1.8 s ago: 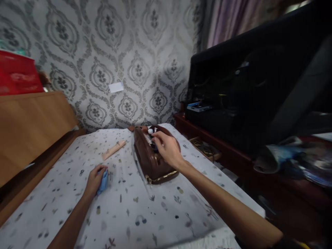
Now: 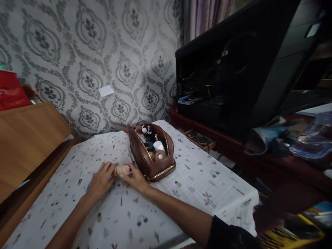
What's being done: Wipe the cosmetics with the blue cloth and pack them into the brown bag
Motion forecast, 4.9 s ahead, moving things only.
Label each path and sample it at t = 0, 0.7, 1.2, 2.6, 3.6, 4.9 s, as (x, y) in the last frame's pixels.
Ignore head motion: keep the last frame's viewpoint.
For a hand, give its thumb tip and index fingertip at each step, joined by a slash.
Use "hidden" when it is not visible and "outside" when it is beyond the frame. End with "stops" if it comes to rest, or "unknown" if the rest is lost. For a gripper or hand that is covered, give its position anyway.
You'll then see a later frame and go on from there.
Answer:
beige cosmetic tube: (119, 170) (122, 179) (119, 179) (118, 179) (104, 184) (103, 183)
blue cloth: (89, 187) (120, 192) (105, 184) (106, 194) (122, 172) (127, 176)
left hand: (113, 174)/(117, 168) (120, 173)/(124, 175) (103, 170)/(106, 172) (109, 171)/(107, 174) (122, 175)/(124, 177) (126, 180)/(124, 177)
right hand: (120, 176)/(122, 167) (125, 187)/(125, 182) (123, 180)/(125, 173) (125, 184)/(123, 176) (121, 188)/(122, 181) (121, 188)/(126, 183)

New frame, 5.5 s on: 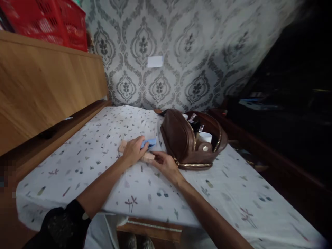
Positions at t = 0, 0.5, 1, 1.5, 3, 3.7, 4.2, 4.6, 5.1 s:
beige cosmetic tube: (143, 156) (142, 155) (138, 150) (147, 154) (142, 160) (138, 158) (154, 151) (156, 152) (156, 157)
blue cloth: (148, 143) (144, 139) (150, 155) (139, 155) (142, 151) (142, 149) (147, 141) (149, 143) (134, 142)
left hand: (147, 143)/(144, 146) (143, 137)/(142, 141) (151, 154)/(148, 155) (141, 156)/(136, 154) (148, 165)/(153, 152) (144, 163)/(151, 153) (156, 148)/(153, 141) (149, 138)/(151, 145) (138, 138)/(143, 127)
right hand: (148, 159)/(149, 155) (149, 160)/(149, 154) (152, 155)/(153, 152) (151, 157)/(153, 152) (159, 149)/(158, 148) (156, 152)/(152, 146) (150, 159)/(147, 147) (154, 154)/(151, 148) (154, 155)/(149, 153)

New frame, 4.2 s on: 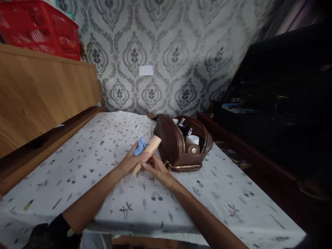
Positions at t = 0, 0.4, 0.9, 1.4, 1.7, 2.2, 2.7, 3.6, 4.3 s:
beige cosmetic tube: (147, 155) (149, 156) (149, 161) (148, 161) (147, 166) (145, 163) (147, 162) (149, 162) (148, 165)
blue cloth: (140, 146) (142, 148) (128, 148) (124, 146) (128, 155) (127, 155) (127, 157) (129, 160) (130, 162)
left hand: (149, 152)/(147, 146) (141, 142)/(144, 149) (132, 143)/(136, 132) (127, 139)/(132, 136) (134, 143)/(134, 146) (129, 135)/(135, 145) (133, 145)/(136, 142) (133, 147)/(137, 141) (134, 145)/(137, 144)
right hand: (143, 163)/(141, 151) (147, 158)/(144, 153) (147, 159)/(143, 157) (146, 161)/(143, 156) (142, 166)/(139, 159) (142, 165)/(139, 158) (145, 163)/(140, 160) (149, 160)/(145, 166) (148, 159)/(143, 167)

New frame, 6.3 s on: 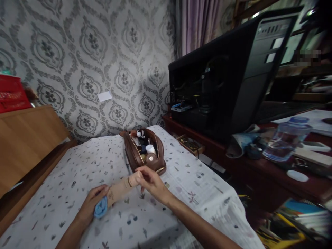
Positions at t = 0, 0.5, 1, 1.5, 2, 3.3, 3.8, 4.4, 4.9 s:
beige cosmetic tube: (123, 188) (122, 190) (127, 194) (127, 196) (101, 191) (104, 191) (117, 187) stops
blue cloth: (101, 207) (101, 186) (115, 199) (114, 203) (120, 190) (115, 193) (112, 190) stops
left hand: (112, 187)/(110, 193) (103, 174)/(104, 180) (121, 190)/(121, 196) (118, 193)/(120, 194) (120, 173)/(121, 178) (117, 176)/(117, 182) (116, 174)/(114, 184) (116, 173)/(113, 183) (119, 178)/(118, 184)
right hand: (136, 178)/(136, 173) (130, 190)/(132, 182) (132, 197)/(132, 185) (132, 195)/(132, 189) (120, 186)/(121, 180) (116, 191)/(119, 185) (118, 192)/(119, 184) (120, 193)/(118, 183) (118, 191)/(122, 186)

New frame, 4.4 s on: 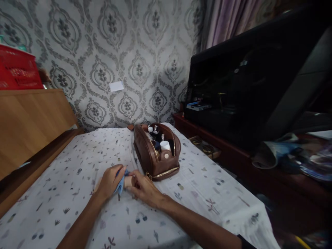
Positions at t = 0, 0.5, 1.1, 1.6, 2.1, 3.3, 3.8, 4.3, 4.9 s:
beige cosmetic tube: (127, 182) (127, 181) (121, 182) (149, 146) (160, 131) (158, 135) stops
blue cloth: (121, 183) (123, 183) (103, 182) (131, 132) (149, 124) (150, 127) (142, 123) (147, 124) (151, 128)
left hand: (126, 167)/(121, 177) (129, 173)/(127, 178) (102, 183)/(107, 173) (123, 136)/(131, 130) (146, 125)/(152, 124) (149, 130)/(151, 130) (143, 126)/(143, 125) (147, 128)/(146, 128) (151, 131)/(154, 130)
right hand: (129, 189)/(127, 178) (127, 186)/(131, 181) (127, 183)/(132, 180) (152, 157)/(156, 155) (163, 135)/(166, 134) (164, 136)/(163, 141) (167, 131)/(166, 127) (164, 134)/(163, 126) (159, 132)/(162, 134)

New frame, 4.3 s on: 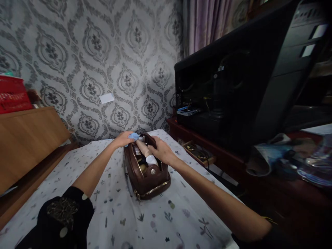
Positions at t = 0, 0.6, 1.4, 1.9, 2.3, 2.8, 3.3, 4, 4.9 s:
beige cosmetic tube: (144, 149) (143, 150) (147, 153) (141, 132) (134, 134) (138, 138) (142, 146) (143, 149) (142, 142)
blue cloth: (134, 136) (136, 141) (145, 150) (132, 137) (123, 133) (127, 134) (129, 142) (124, 146) (129, 144)
left hand: (134, 140)/(133, 140) (137, 144)/(140, 142) (144, 158)/(147, 148) (143, 137)/(140, 134) (127, 121)/(124, 121) (132, 129)/(131, 131) (136, 135)/(135, 137) (135, 146)/(137, 145) (139, 156)/(144, 150)
right hand: (149, 146)/(149, 138) (143, 146)/(148, 146) (149, 158)/(152, 159) (155, 159)/(154, 161) (155, 158)/(153, 159) (156, 157)/(150, 151) (155, 156)/(150, 153) (149, 155)/(147, 153) (153, 151)/(147, 153)

